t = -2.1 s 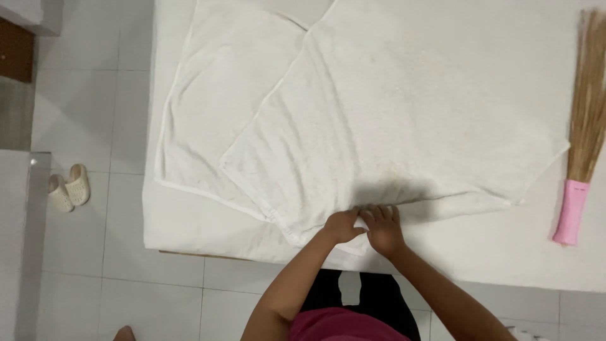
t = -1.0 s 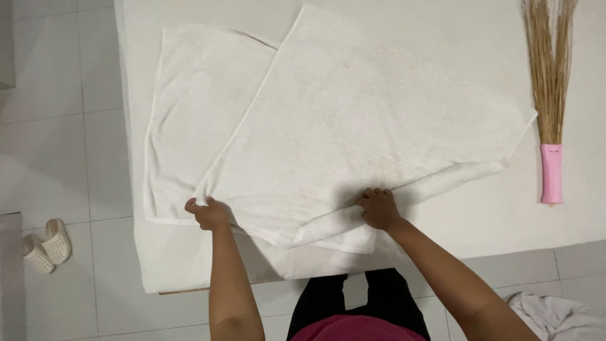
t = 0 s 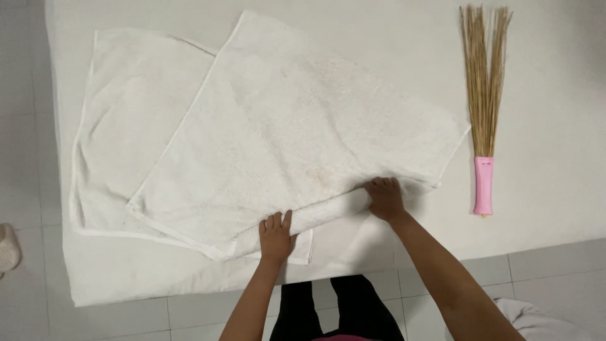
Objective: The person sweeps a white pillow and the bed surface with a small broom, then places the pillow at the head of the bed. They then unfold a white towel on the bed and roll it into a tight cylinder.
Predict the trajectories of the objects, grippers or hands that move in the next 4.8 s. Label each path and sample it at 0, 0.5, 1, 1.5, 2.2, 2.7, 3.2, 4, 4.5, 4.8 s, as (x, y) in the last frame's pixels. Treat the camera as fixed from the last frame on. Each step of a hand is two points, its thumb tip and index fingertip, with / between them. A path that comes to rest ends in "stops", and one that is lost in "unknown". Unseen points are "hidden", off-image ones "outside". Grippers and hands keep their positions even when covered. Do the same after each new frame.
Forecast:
large white towel: (294, 147) (288, 145) (287, 152) (289, 154) (285, 161) (281, 157) (288, 155) (310, 157) (289, 164) (284, 170)
left hand: (296, 236)/(289, 211) (302, 222)/(295, 200) (308, 227)/(301, 211) (312, 205)/(306, 189) (308, 195)/(308, 175) (300, 191)/(303, 173) (302, 196)/(304, 175) (297, 208)/(307, 183) (232, 244)/(217, 224) (198, 253)/(197, 235)
right hand: (371, 204)/(365, 188) (364, 199)/(367, 182) (342, 206)/(331, 191) (339, 198)/(331, 180) (338, 194)/(328, 172) (461, 134)/(476, 118) (470, 137)/(479, 129) (353, 191)/(340, 175) (381, 170)/(376, 153) (389, 177)/(383, 168)

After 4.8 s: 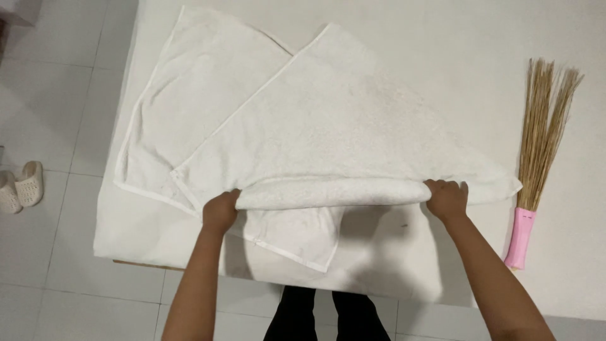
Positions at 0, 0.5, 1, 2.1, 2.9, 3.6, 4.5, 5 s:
large white towel: (336, 156) (333, 192) (345, 198) (340, 204) (339, 209) (347, 204) (326, 198) (325, 207)
left hand: (233, 207)/(237, 190) (230, 237)/(230, 222) (344, 242)/(351, 217) (341, 255)/(342, 227) (256, 243)/(256, 223) (203, 184)/(200, 188) (317, 231)/(322, 212) (325, 237)/(327, 210)
right hand: (432, 194)/(428, 184) (421, 247)/(411, 232) (446, 261)/(444, 238) (400, 248)/(406, 232) (362, 250)/(362, 228) (365, 247)/(366, 224) (352, 246)/(358, 218) (360, 240)/(355, 219)

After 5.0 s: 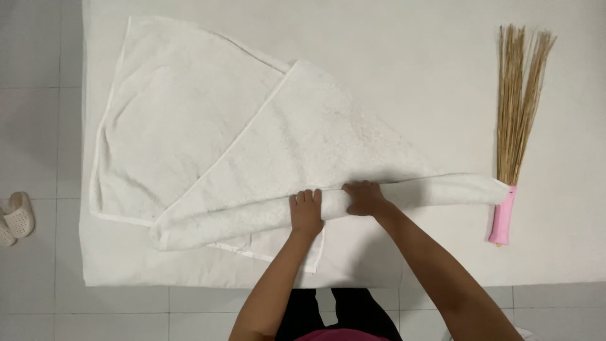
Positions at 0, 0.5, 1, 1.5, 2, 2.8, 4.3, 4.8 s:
large white towel: (312, 185) (326, 176) (324, 175) (320, 167) (332, 188) (339, 200) (326, 201) (331, 201)
left hand: (318, 215)/(315, 187) (322, 205)/(319, 182) (278, 208)/(277, 177) (233, 198)/(226, 179) (235, 212)/(237, 196) (343, 225)/(343, 194) (215, 223)/(202, 195) (313, 215)/(327, 193)
right hand: (353, 211)/(345, 191) (337, 194)/(339, 175) (352, 200)/(361, 168) (393, 181)/(396, 170) (412, 220)/(407, 197) (449, 229)/(453, 205) (356, 224)/(359, 200) (360, 219)/(357, 196)

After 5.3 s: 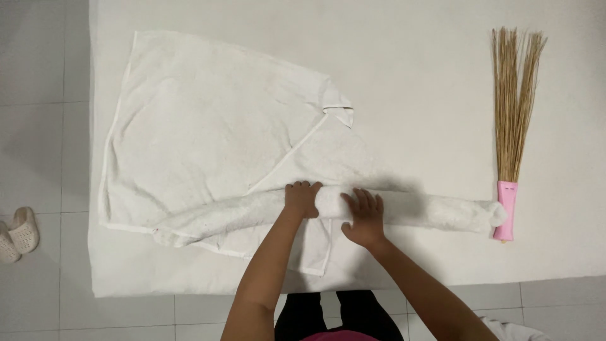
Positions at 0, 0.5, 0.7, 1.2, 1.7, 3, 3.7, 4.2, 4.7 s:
large white towel: (327, 197) (330, 188) (327, 184) (323, 175) (326, 209) (319, 210) (329, 204) (346, 195) (359, 192)
left hand: (312, 213)/(318, 186) (323, 201)/(332, 173) (321, 200)/(324, 167) (254, 198)/(245, 163) (242, 223)/(244, 198) (332, 233)/(340, 202) (336, 231)/(338, 189) (385, 228)/(401, 188) (399, 230)/(428, 200)
right hand: (347, 223)/(346, 193) (350, 193)/(347, 174) (349, 201)/(361, 177) (401, 193)/(409, 166) (422, 229)/(419, 201) (335, 140)/(342, 141) (369, 223)/(373, 203) (421, 242)/(420, 235) (492, 238)/(491, 233)

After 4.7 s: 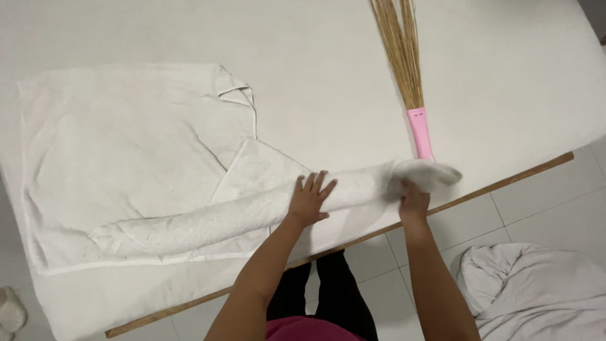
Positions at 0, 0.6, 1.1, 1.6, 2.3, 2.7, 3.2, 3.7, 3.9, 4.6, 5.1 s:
large white towel: (279, 204) (265, 205) (264, 207) (271, 213) (263, 214) (266, 209) (258, 219) (243, 247) (248, 251) (254, 244) (233, 269)
left hand: (327, 218)/(334, 180) (364, 208)/(360, 171) (364, 211)/(367, 178) (330, 208)/(339, 184) (337, 212)/(337, 180) (388, 185)/(391, 156) (358, 192)/(356, 162) (319, 229)/(297, 200) (300, 253)/(279, 217) (334, 227)/(329, 190) (292, 272)/(284, 236)
right hand: (407, 180)/(405, 175) (374, 193)/(373, 171) (386, 169)/(387, 164) (382, 181)/(400, 167) (362, 198)/(360, 183) (340, 195)/(342, 177) (367, 220)/(363, 211) (314, 230)/(303, 193) (309, 242)/(290, 214) (294, 246)/(287, 231) (319, 251)/(318, 232)

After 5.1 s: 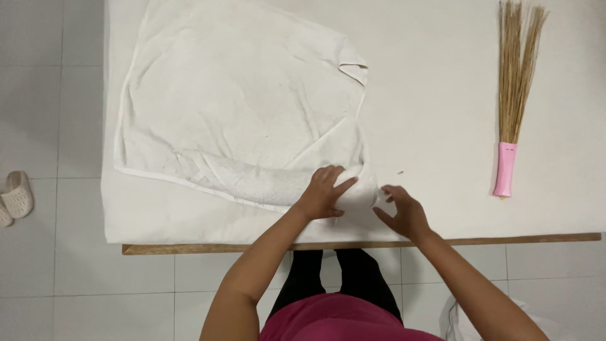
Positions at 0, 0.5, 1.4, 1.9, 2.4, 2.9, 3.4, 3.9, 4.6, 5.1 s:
large white towel: (294, 186) (287, 194) (221, 196) (200, 194) (227, 211) (338, 219) (351, 223) (345, 229) (353, 226) (354, 225)
left hand: (342, 215)/(357, 179) (292, 217)/(280, 182) (239, 207)/(215, 184) (158, 214)/(148, 191) (171, 219)/(182, 202) (323, 193)/(311, 183) (349, 193)/(339, 180) (341, 190)/(339, 182) (342, 187)/(340, 182) (337, 194)/(330, 181)
right hand: (377, 208)/(383, 192) (307, 230)/(308, 181) (232, 152)/(230, 148) (231, 184)/(228, 193) (254, 191)/(267, 177) (360, 201)/(379, 184) (358, 184)/(369, 161) (351, 209)/(348, 194) (349, 190)/(345, 178) (346, 184)/(341, 174)

